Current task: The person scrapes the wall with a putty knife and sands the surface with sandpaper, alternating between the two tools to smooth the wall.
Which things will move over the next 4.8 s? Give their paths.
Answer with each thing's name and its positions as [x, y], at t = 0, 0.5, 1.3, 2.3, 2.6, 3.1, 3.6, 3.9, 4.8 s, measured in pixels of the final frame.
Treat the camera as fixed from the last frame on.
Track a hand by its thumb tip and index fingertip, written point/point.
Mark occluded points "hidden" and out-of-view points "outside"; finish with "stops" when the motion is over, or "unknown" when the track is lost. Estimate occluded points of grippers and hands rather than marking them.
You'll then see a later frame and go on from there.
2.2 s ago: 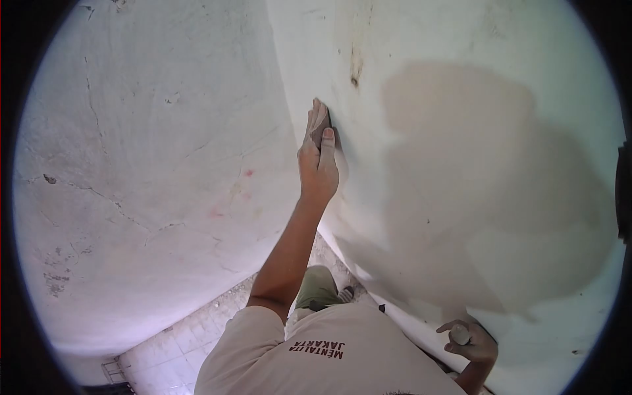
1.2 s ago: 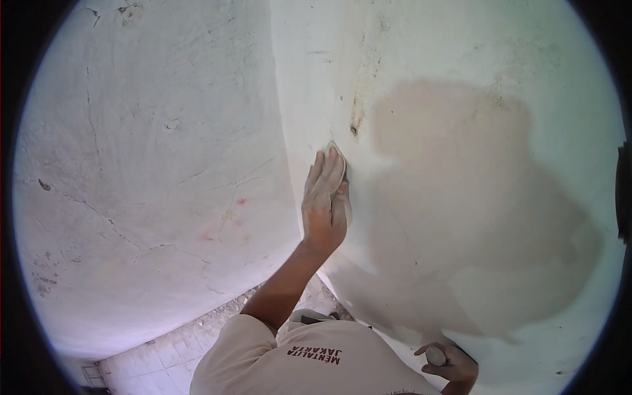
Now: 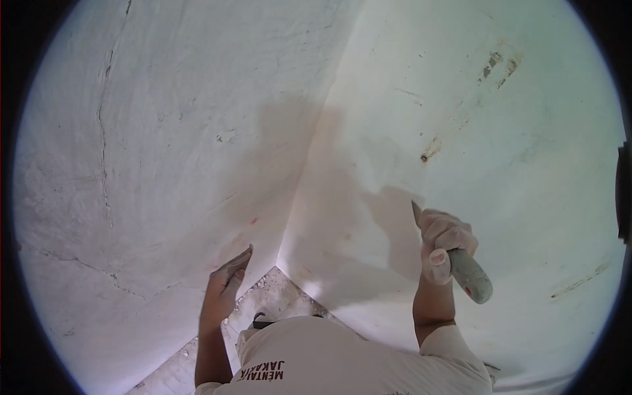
folded sandpaper: [237, 263] [190, 262] [190, 263] [205, 270] [300, 196] [394, 199] [382, 137] [399, 199] [407, 113]
putty knife: [449, 252] [401, 208] [406, 214] [432, 276] [469, 281] [478, 281] [477, 284] [476, 283] [470, 283]
left hand: [242, 274]/[249, 258] [189, 280]/[200, 267] [189, 284]/[202, 270] [191, 273]/[207, 262] [309, 201]/[308, 172] [391, 218]/[401, 195] [385, 145]/[370, 116] [398, 208]/[399, 183] [419, 128]/[416, 94]
right hand: [434, 257]/[440, 250] [383, 190]/[394, 202] [396, 208]/[398, 215] [419, 282]/[423, 276] [466, 289]/[463, 285] [485, 298]/[471, 285] [477, 297]/[467, 283] [472, 298]/[466, 285] [465, 290]/[460, 285]

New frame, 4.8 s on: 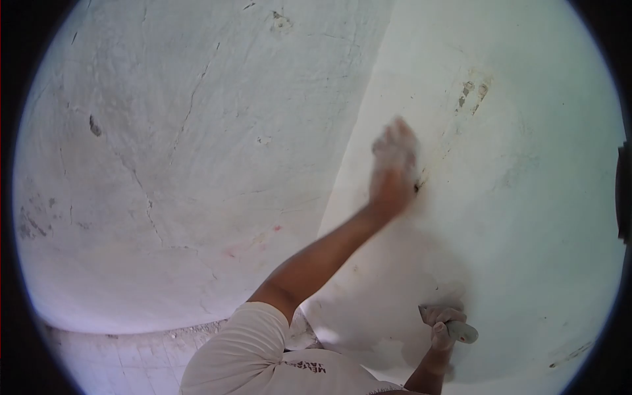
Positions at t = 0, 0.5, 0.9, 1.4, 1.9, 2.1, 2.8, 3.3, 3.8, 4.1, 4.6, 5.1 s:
folded sandpaper: [399, 144] [389, 128] [375, 239] [277, 306] [266, 290] [283, 289] [400, 157] [392, 125] [400, 127] [396, 124] stops
putty knife: [447, 324] [423, 335] [402, 335] [306, 290] [277, 265] [255, 250] [239, 260] [243, 259] [208, 226] [204, 225] [210, 228] [209, 228]
left hand: [410, 159]/[406, 128] [412, 170]/[413, 141] [380, 245]/[398, 248] [290, 297]/[298, 309] [265, 276]/[273, 283] [252, 267]/[263, 262] [238, 275]/[250, 267] [237, 273]/[252, 269] [199, 240]/[213, 237] [193, 240]/[205, 239] [193, 242]/[207, 243] unknown
right hand: [436, 326]/[438, 327] [412, 328]/[414, 338] [426, 335]/[406, 337] [283, 282]/[294, 265] [258, 296]/[268, 290] [281, 298]/[278, 283] [411, 180]/[406, 144] [398, 157]/[395, 120] [401, 156]/[400, 120] [400, 154]/[398, 116] [394, 143]/[397, 113] unknown

